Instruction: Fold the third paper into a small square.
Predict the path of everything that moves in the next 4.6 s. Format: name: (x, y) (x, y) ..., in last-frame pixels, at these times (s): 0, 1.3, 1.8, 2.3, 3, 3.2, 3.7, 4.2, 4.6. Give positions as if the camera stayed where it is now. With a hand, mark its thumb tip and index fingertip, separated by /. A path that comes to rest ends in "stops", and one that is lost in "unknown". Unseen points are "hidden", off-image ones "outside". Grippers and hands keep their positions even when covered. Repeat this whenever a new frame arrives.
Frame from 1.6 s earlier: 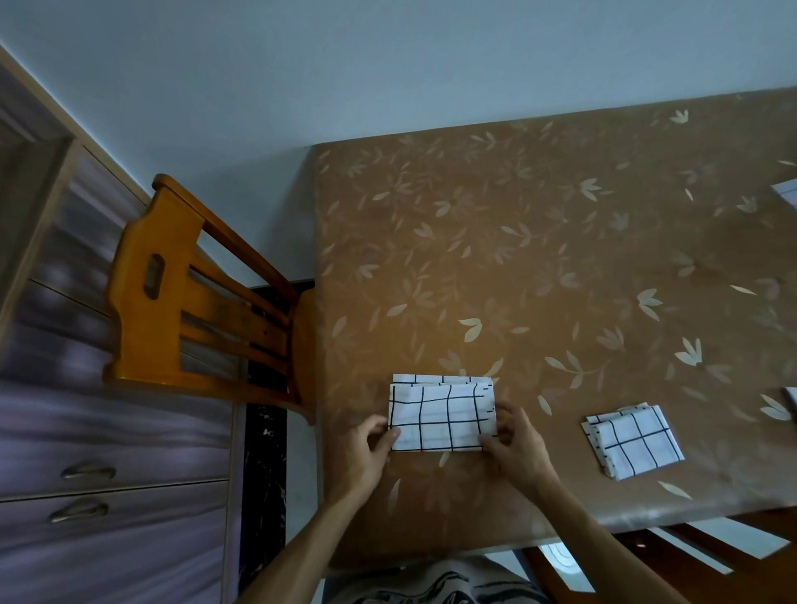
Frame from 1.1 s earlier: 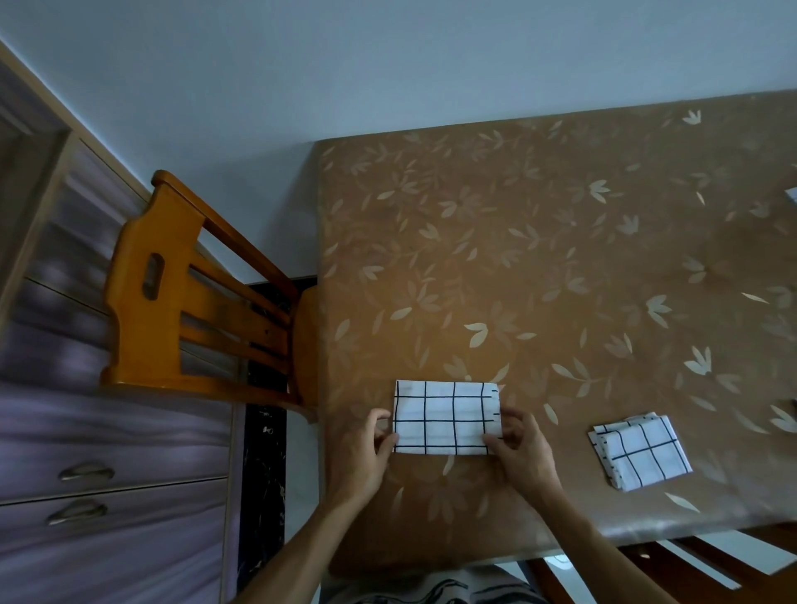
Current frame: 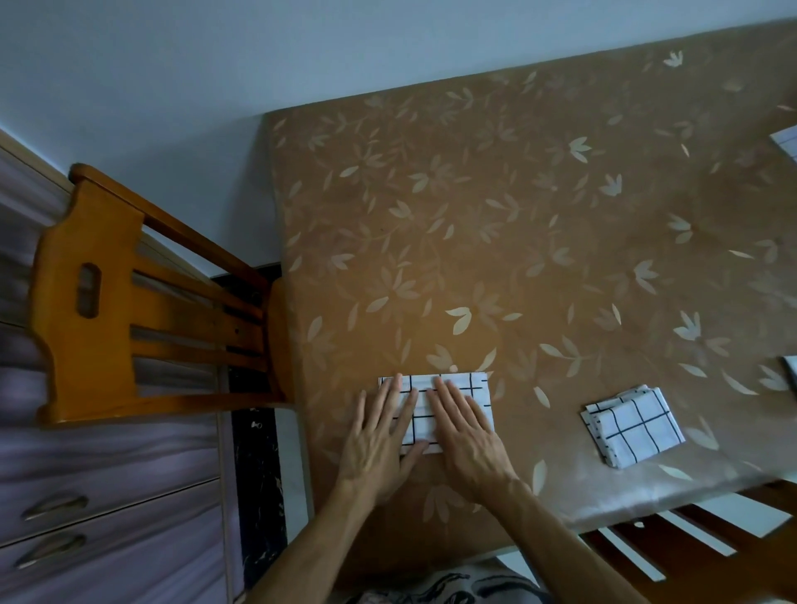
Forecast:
white grid-patterned napkin: (433, 408) (438, 424) (432, 435) (441, 447) (439, 441) (443, 440) (435, 430) (430, 441) (435, 436)
left hand: (424, 436)/(405, 390) (399, 419)/(381, 408) (399, 460)/(386, 441) (409, 478)/(420, 470) (406, 443)/(397, 463) (417, 463)/(416, 432) (434, 477)/(435, 432) (420, 484)/(414, 442) (421, 467)/(422, 436)
right hand: (431, 431)/(434, 389) (454, 474)/(445, 426) (458, 490)/(447, 451) (471, 474)/(463, 461) (474, 448)/(486, 432) (472, 448)/(483, 435) (436, 472)/(439, 427) (443, 466)/(456, 421) (451, 461)/(454, 421)

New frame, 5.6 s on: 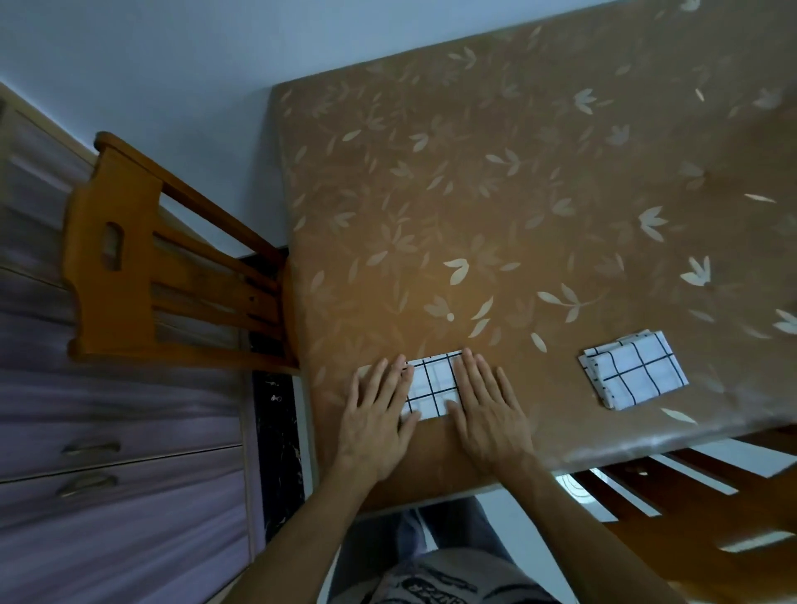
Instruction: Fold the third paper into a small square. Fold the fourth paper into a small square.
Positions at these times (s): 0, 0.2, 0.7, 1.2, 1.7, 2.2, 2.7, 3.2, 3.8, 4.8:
left hand: (414, 411)/(403, 369) (408, 414)/(395, 371) (363, 479)/(366, 443) (516, 565)/(528, 538) outside outside outside outside outside outside
right hand: (453, 400)/(466, 362) (452, 399)/(466, 367) (494, 485)/(483, 464) outside/(728, 569) outside outside outside outside outside outside

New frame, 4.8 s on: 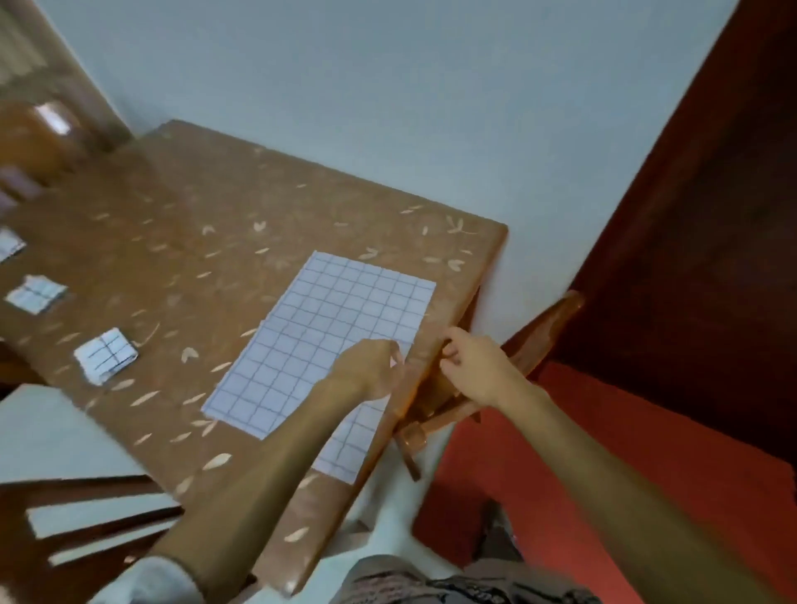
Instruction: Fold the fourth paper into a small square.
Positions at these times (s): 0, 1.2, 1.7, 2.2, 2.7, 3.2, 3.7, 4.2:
white grid-patterned napkin: (324, 352) (324, 352) (336, 340) (347, 314) (330, 348) (346, 373) stops
left hand: (404, 360)/(402, 363) (345, 470)/(321, 436) (324, 413)/(326, 424) (290, 413)/(297, 398) (268, 414)/(258, 445) (258, 415)/(240, 423) (311, 385)/(300, 377) (331, 414)/(308, 396)
right hand: (446, 358)/(440, 341) (351, 429)/(329, 414) (342, 405)/(321, 392) (380, 331)/(362, 322) (378, 322)/(366, 319) (379, 302)/(377, 299) (364, 300)/(366, 301) (351, 367)/(337, 346)

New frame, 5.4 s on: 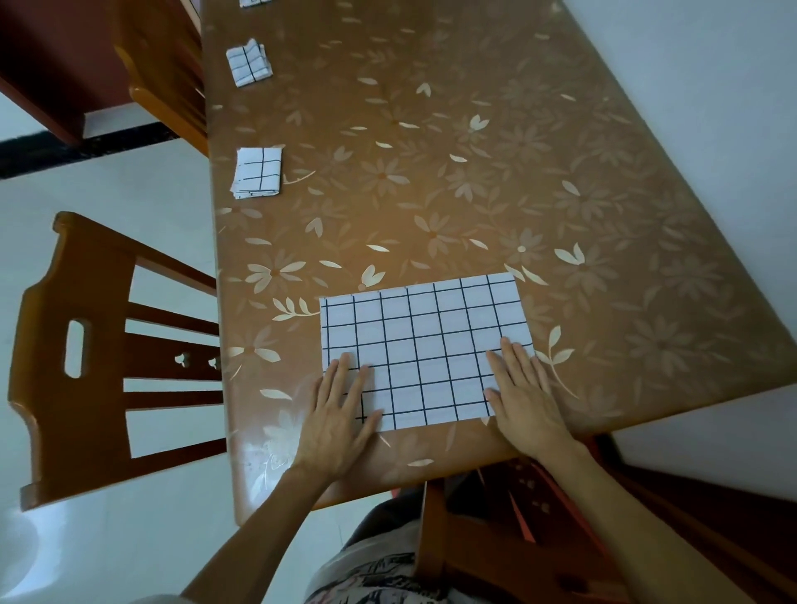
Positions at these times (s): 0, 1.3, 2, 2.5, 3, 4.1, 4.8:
white grid-patterned napkin: (427, 352) (451, 341) (461, 389) (441, 412) (451, 410) stops
left hand: (377, 409)/(364, 368) (362, 397)/(374, 408) (379, 413)/(394, 408) (379, 417)/(377, 403) (371, 430)/(365, 418) (463, 431)/(472, 385) (443, 432)/(439, 383)
right hand: (491, 386)/(495, 353) (447, 420)/(431, 408) (521, 446)/(495, 437) (515, 446)/(513, 451) (522, 437)/(522, 455) (529, 451)/(545, 432) (491, 412)/(511, 374)

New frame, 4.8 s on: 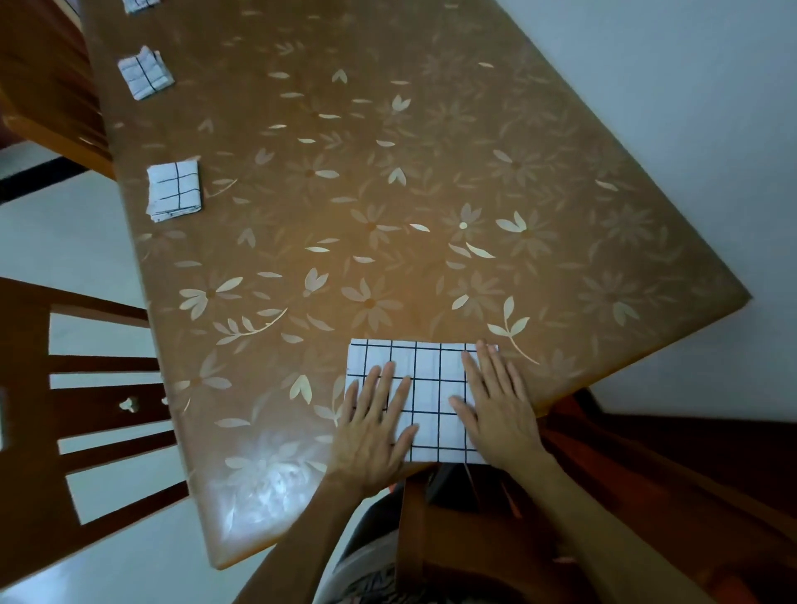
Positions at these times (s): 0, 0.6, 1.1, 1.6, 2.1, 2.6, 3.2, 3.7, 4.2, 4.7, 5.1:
white grid-patterned napkin: (423, 400) (423, 400) (419, 388) (392, 377) (419, 388) (417, 388) (410, 367) (421, 368) stops
left hand: (413, 425)/(400, 377) (414, 429)/(399, 378) (409, 412)/(402, 366) (417, 427)/(408, 417) (414, 450)/(391, 416) (400, 461)/(378, 400) (370, 393)/(373, 399) (374, 384)/(376, 379) (365, 371)/(362, 376) (371, 366)/(357, 372) (372, 367)/(363, 356)
right hand: (457, 396)/(471, 353) (522, 442)/(483, 419) (495, 418)/(487, 412) (438, 457)/(429, 405) (470, 436)/(455, 425) (472, 433)/(452, 425) (452, 411)/(454, 361) (463, 377)/(474, 338) (464, 373)/(478, 332) (467, 378)/(489, 342) (464, 378)/(482, 344)

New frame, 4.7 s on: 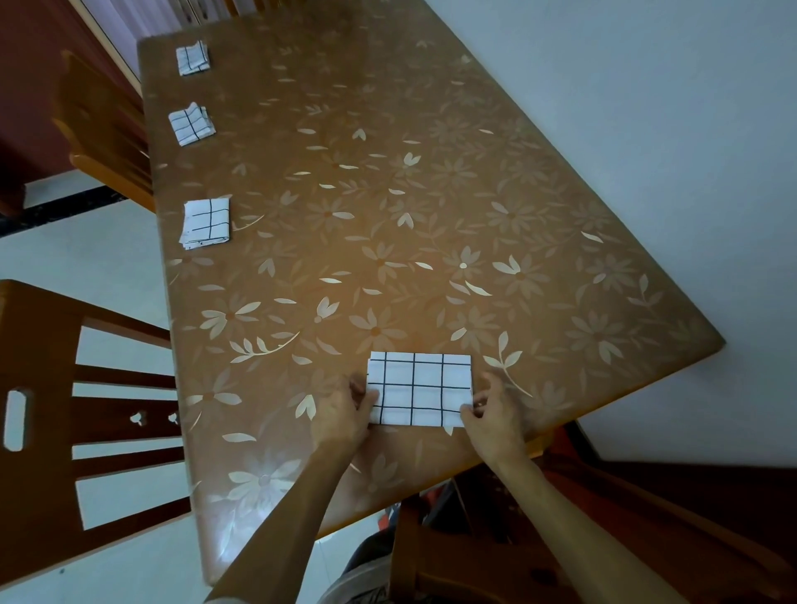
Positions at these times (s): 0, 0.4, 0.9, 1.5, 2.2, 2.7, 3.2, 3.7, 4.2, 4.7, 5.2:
white grid-patterned napkin: (420, 389) (419, 389) (419, 388) (415, 393) (430, 394) (422, 400) (433, 397) (432, 392) (422, 419) (415, 433) (425, 427)
left hand: (374, 389)/(361, 394) (375, 389)/(368, 379) (417, 406)/(416, 371) (415, 408)/(403, 374) (424, 387)/(413, 355) (429, 373)/(415, 363) (424, 390)/(410, 374) (402, 405)/(399, 400) (394, 399)/(394, 388) (425, 395)/(418, 395) (428, 393)/(411, 408)
right hand: (464, 405)/(485, 372) (460, 405)/(479, 374) (432, 397)/(435, 357) (425, 407)/(430, 371) (445, 407)/(458, 359) (465, 419)/(473, 442) (453, 401)/(448, 393) (463, 405)/(448, 395) (450, 410)/(441, 395) (434, 406)/(427, 396) (451, 376)/(449, 404)

